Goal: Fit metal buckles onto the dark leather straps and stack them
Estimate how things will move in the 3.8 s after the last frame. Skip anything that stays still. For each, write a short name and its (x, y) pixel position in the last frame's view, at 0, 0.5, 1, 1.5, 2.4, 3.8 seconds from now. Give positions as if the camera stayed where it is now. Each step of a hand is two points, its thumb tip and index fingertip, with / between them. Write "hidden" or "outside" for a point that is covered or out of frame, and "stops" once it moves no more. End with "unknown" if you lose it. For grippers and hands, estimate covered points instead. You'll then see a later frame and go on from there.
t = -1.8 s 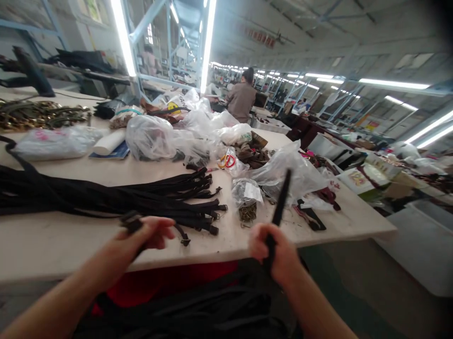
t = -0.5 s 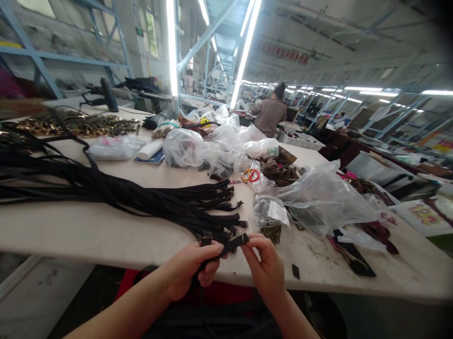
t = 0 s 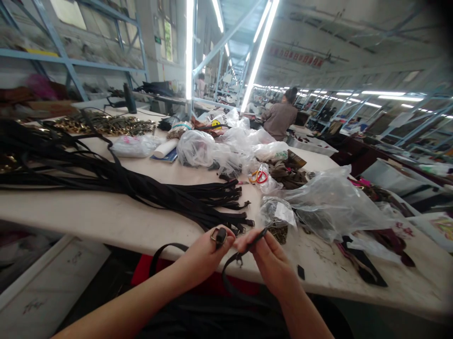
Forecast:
black strap with slider buckle: (228, 268) (225, 237) (221, 231) (220, 240) (223, 256) (229, 259)
left hand: (234, 237)/(236, 243) (222, 237)/(230, 236) (220, 232)/(228, 227) (216, 242)/(224, 243) unknown
right hand: (255, 238)/(245, 246) (230, 230)/(229, 244) (226, 226)/(224, 239) (227, 232)/(219, 229) (244, 248)/(233, 258) (224, 262)/(225, 248)

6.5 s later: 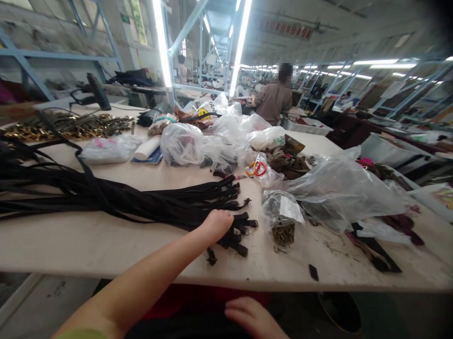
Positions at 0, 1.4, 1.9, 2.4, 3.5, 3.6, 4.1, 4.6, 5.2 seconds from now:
black strap with slider buckle: hidden (263, 206) (321, 266) outside (236, 269) (237, 270) (236, 275) (236, 280) (227, 290)
metal swivel hook buckle: hidden hidden hidden hidden (283, 233) (284, 235) (286, 241) (251, 274) (241, 327)
left hand: (230, 221)/(231, 223) (111, 300)/(106, 292) unknown
right hand: (241, 323)/(230, 302) (394, 154)/(439, 121) unknown

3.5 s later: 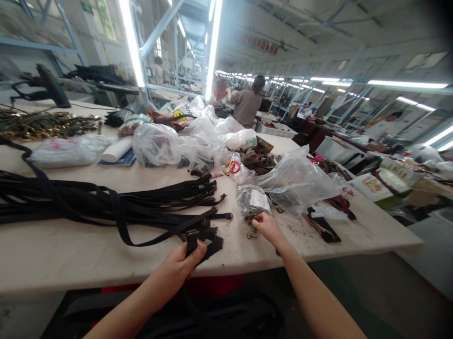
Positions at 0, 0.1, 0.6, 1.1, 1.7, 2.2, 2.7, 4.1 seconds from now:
black strap with slider buckle: (204, 249) (204, 249) (204, 253) (204, 259) (195, 265) (201, 253) (197, 248) (203, 276)
metal swivel hook buckle: (253, 221) (253, 222) (252, 225) (218, 253) (204, 290) (246, 325) (238, 327) hidden
left hand: (209, 243)/(201, 261) (211, 244)/(203, 259) (210, 247)/(202, 263) (210, 255)/(208, 266) (202, 254)/(208, 254) (193, 255)/(201, 250) (190, 250)/(195, 247) (208, 273)/(200, 277)
right hand: (255, 222)/(255, 223) (254, 218)/(253, 221) (252, 223)/(253, 225) (219, 248)/(216, 250) (218, 263)/(209, 262) (203, 255)/(204, 265) (199, 244)/(201, 251) (209, 277)/(198, 272)

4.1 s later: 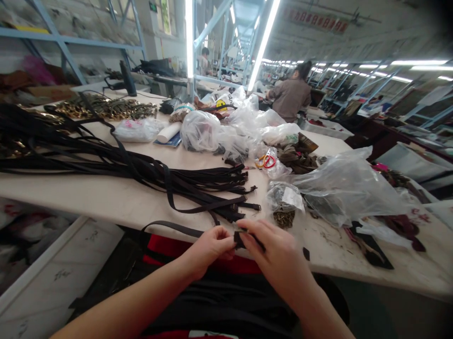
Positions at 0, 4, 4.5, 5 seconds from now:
black strap with slider buckle: hidden (209, 176) (260, 220) (289, 245)
left hand: (240, 240)/(233, 242) (84, 157)/(92, 182) unknown
right hand: (248, 238)/(238, 232) (311, 148)/(301, 142) unknown

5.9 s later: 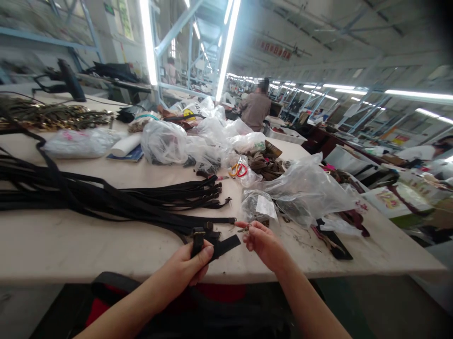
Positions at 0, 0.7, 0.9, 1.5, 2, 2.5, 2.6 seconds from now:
black strap with slider buckle: (216, 250) (205, 270) (199, 282) (196, 259) (195, 256) (199, 286) (194, 298)
metal swivel hook buckle: (246, 234) (202, 274) (205, 304) (234, 317) (233, 327) outside hidden
left hand: (214, 246)/(210, 258) (199, 267)/(192, 284) (200, 271)/(204, 287) (188, 258)/(199, 250) (178, 258)/(191, 242) (189, 286)/(185, 283) (192, 290)/(186, 293)
right hand: (249, 227)/(250, 234) (212, 283)/(207, 255) (216, 277)/(203, 276) (199, 259)/(199, 274) (202, 253)/(197, 250) (203, 277)/(193, 280) (198, 293)/(187, 298)

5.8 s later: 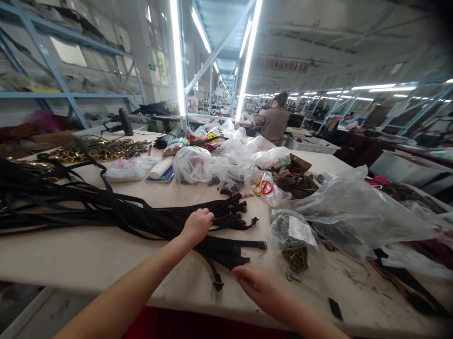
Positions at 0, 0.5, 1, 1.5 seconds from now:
black strap with slider buckle: (212, 226) (213, 230) (253, 299) (219, 269)
left hand: (213, 222)/(213, 224) (215, 236)/(216, 237) (243, 300)/(250, 310) (196, 251)/(206, 257)
right hand: (240, 277)/(230, 273) (234, 258)/(231, 256) (227, 252)/(207, 264) (246, 261)/(232, 252)

